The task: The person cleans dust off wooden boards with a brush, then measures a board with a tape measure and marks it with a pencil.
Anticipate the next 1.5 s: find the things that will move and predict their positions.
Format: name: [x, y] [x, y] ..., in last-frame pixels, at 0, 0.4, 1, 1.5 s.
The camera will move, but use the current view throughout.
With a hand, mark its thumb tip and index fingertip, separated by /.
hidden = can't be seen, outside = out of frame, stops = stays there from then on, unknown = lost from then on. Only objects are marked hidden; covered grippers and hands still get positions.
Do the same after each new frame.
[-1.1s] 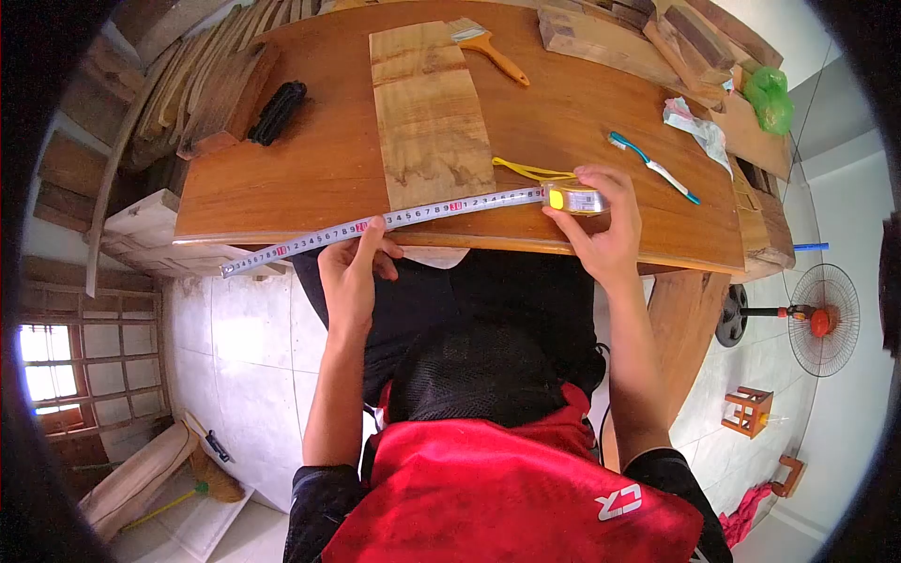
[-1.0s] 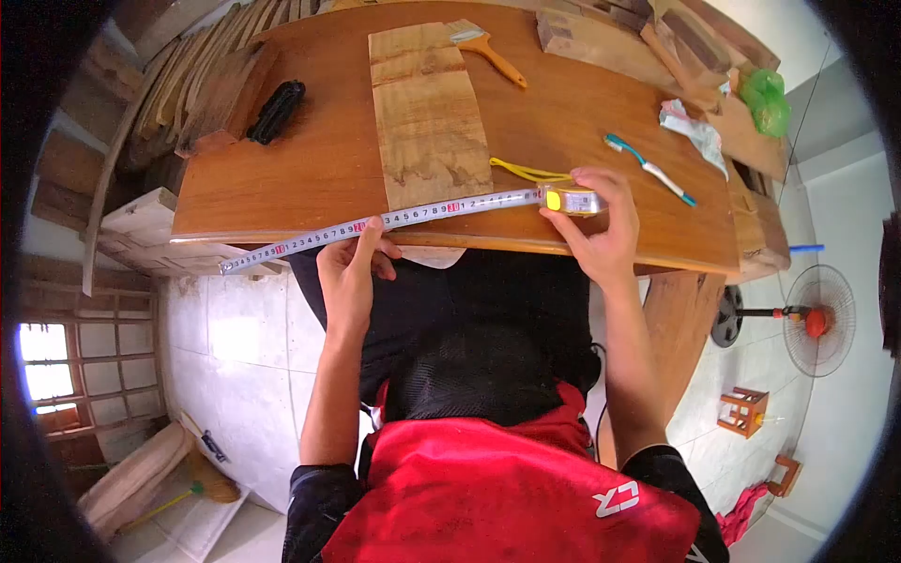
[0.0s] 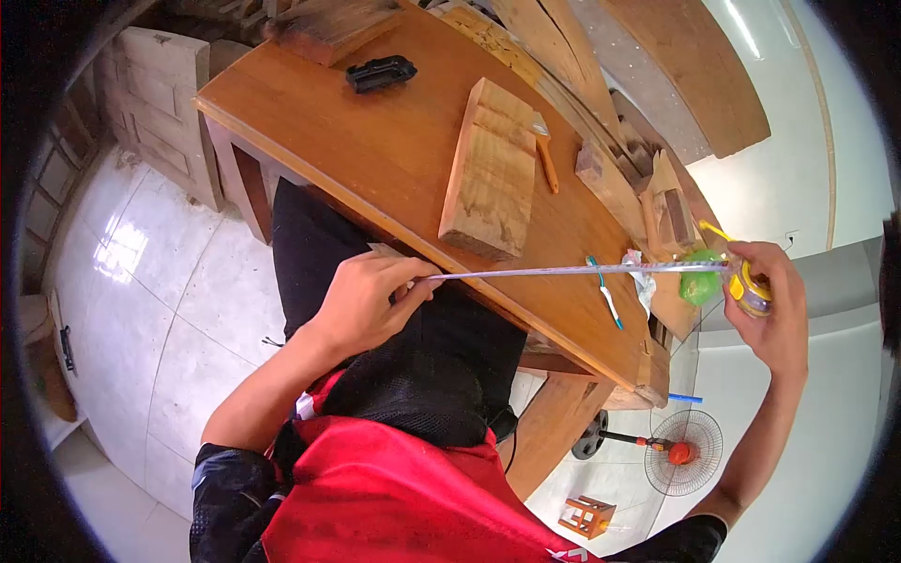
yellow and silver tape measure: [746, 286] [643, 318] [603, 293] [610, 289]
left hand: [429, 284]/[430, 274] [400, 272]/[402, 263] [398, 221]/[387, 210] [415, 247]/[424, 235]
right hand: [734, 294]/[749, 265] [637, 327]/[639, 304] [581, 301]/[597, 271] [586, 289]/[613, 276]

